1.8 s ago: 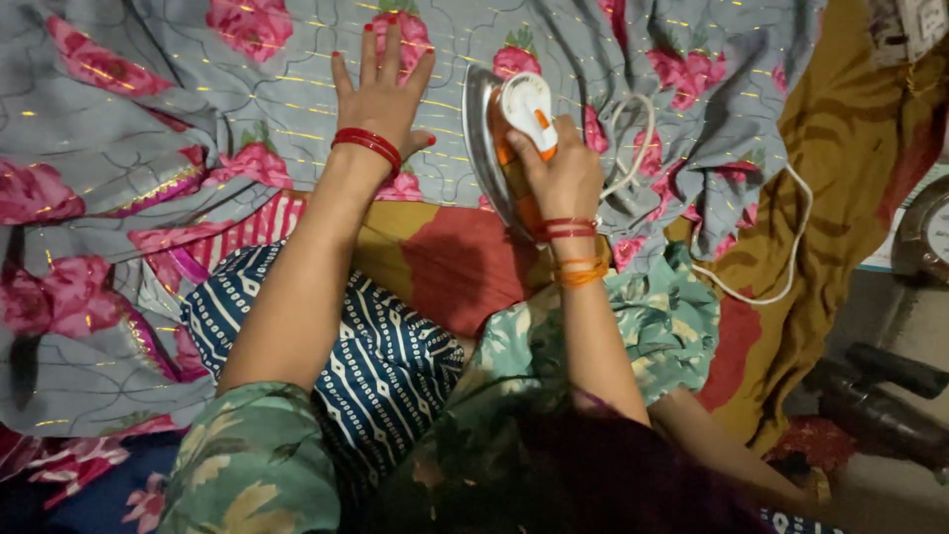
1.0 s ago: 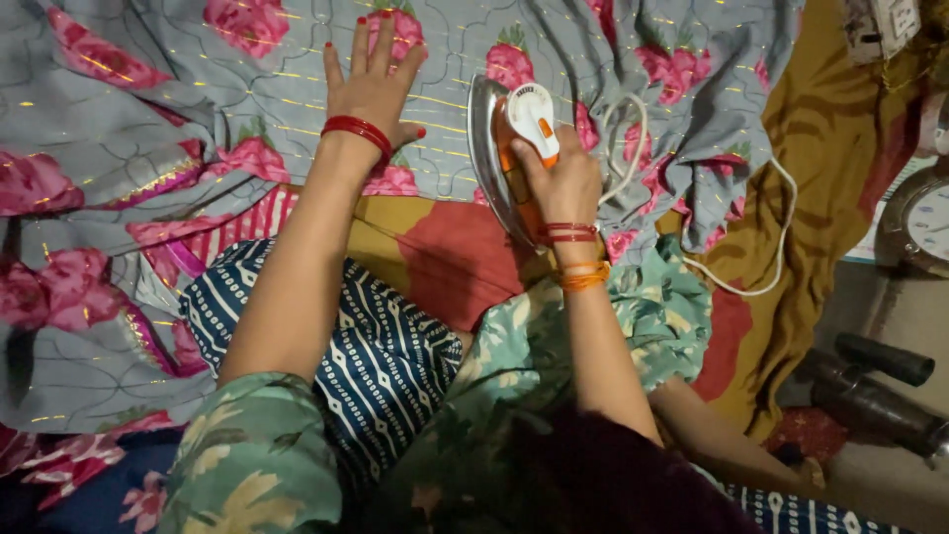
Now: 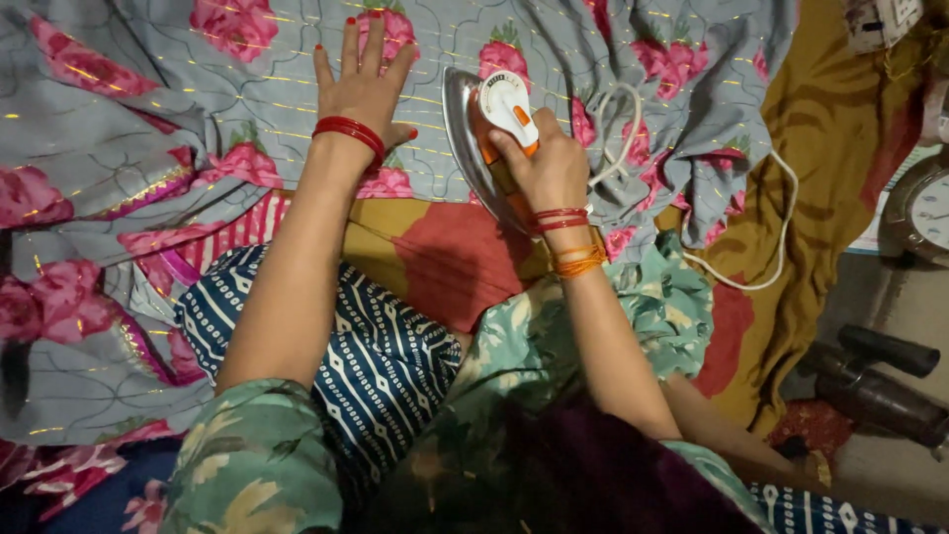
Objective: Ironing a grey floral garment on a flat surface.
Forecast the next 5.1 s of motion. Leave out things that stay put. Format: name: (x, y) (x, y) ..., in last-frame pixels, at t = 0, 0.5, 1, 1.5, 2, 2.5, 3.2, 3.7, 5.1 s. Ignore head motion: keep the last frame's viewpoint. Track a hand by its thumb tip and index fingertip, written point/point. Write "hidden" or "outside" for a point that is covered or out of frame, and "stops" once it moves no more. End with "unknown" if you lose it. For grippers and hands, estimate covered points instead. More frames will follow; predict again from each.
orange and white electric iron: (501, 148) (490, 61) (464, 157) (443, 60) (436, 158) (421, 73) (443, 173) (412, 103) (421, 180)
left hand: (409, 142)/(410, 48) (409, 142)/(409, 48) (392, 136)/(378, 34) (366, 114)/(346, 29) (344, 96)/(341, 22) (335, 94)/(337, 24) (334, 88)/(344, 23) (304, 79)/(312, 60) (293, 62)/(304, 41)
right hand: (494, 131)/(532, 129) (480, 36)/(518, 26) (452, 148)/(491, 131) (429, 30)/(473, 22) (428, 155)/(465, 134) (407, 59)/(454, 50) (430, 176)/(467, 151) (400, 101)/(442, 82) (403, 192)/(443, 165)

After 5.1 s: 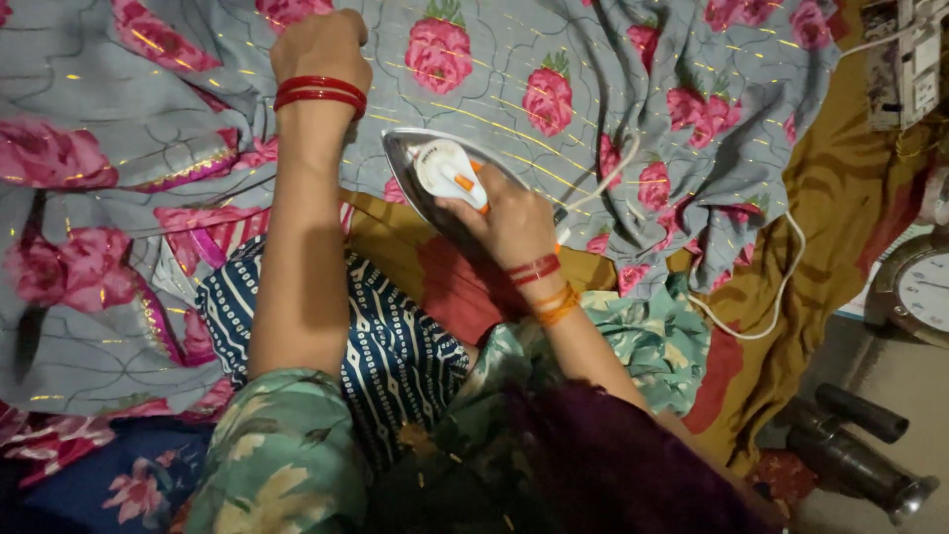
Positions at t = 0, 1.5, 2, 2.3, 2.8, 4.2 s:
orange and white electric iron: (457, 193) (555, 133) (576, 144) (586, 96) (554, 180) (525, 111)
left hand: (343, 55)/(356, 36) (437, 138)/(447, 44) (448, 149)/(463, 56) (445, 151)/(460, 56) (444, 155)/(458, 57) (431, 150)/(442, 48)
right hand: (438, 202)/(479, 181) (555, 107)/(588, 114) (577, 119)/(607, 124) (590, 68)/(621, 77) (553, 164)/(587, 172) (518, 91)/(557, 88)

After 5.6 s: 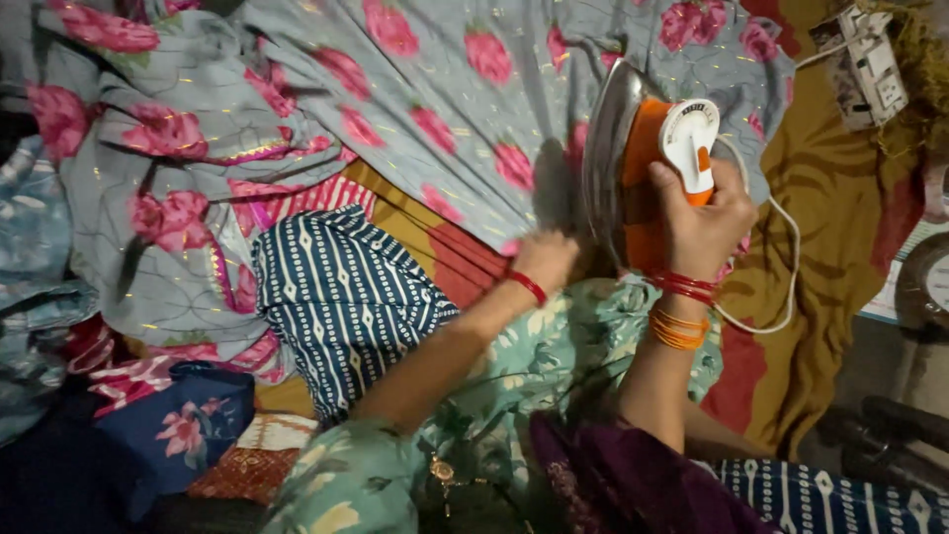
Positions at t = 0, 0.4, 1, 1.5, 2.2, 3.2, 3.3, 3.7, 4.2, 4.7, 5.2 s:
orange and white electric iron: (652, 171) (591, 175) (537, 168) (547, 145) (591, 106) (516, 67) (516, 50) (485, 108) (454, 90) (445, 141) (442, 134)
grey garment with pink flowers: (430, 119) (432, 130) (448, 137) (445, 135) (430, 141) stops
left hand: (566, 257)/(564, 250) (496, 168)/(498, 163) outside outside (543, 243)/(547, 235) (471, 188)/(455, 189) (446, 128)/(442, 129) (411, 150)/(410, 66) (390, 131)/(394, 62) (380, 114)/(385, 59) (377, 106)/(389, 60)
right hand: (660, 167)/(688, 165) (598, 165)/(628, 152) (532, 171)/(552, 156) (533, 146)/(554, 131) (591, 99)/(614, 101) (512, 42)/(541, 36) (511, 18)/(544, 16) (478, 95)/(509, 84) (440, 77)/(479, 77) (430, 137)/(465, 113) (429, 127)/(466, 113)

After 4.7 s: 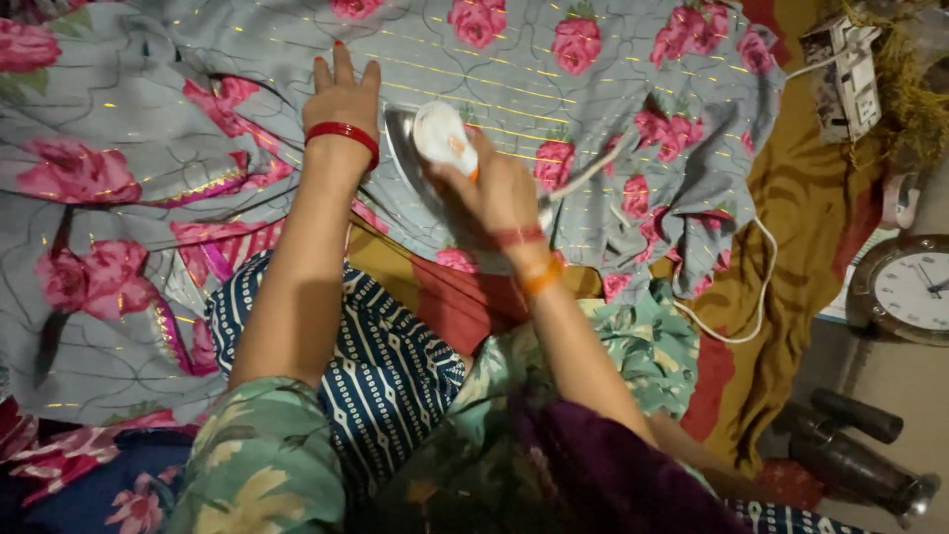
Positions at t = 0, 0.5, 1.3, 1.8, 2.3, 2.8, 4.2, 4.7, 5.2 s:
orange and white electric iron: (448, 171) (445, 163) (520, 171) (547, 97) (546, 168) (565, 90) (499, 194) (504, 89) (484, 195)
left hand: (366, 126)/(371, 62) (361, 117)/(375, 62) (439, 161)/(444, 80) (445, 167)/(457, 93) (440, 163)/(456, 89) (438, 164)/(454, 90) (429, 161)/(436, 72) (422, 159)/(430, 71) (413, 157)/(417, 66)
right hand: (433, 169)/(470, 137) (432, 156)/(471, 137) (515, 157)/(545, 161) (547, 62)/(573, 64) (544, 151)/(572, 158) (567, 53)/(595, 64) (491, 189)/(524, 187) (497, 64)/(530, 67) (475, 190)/(511, 185)

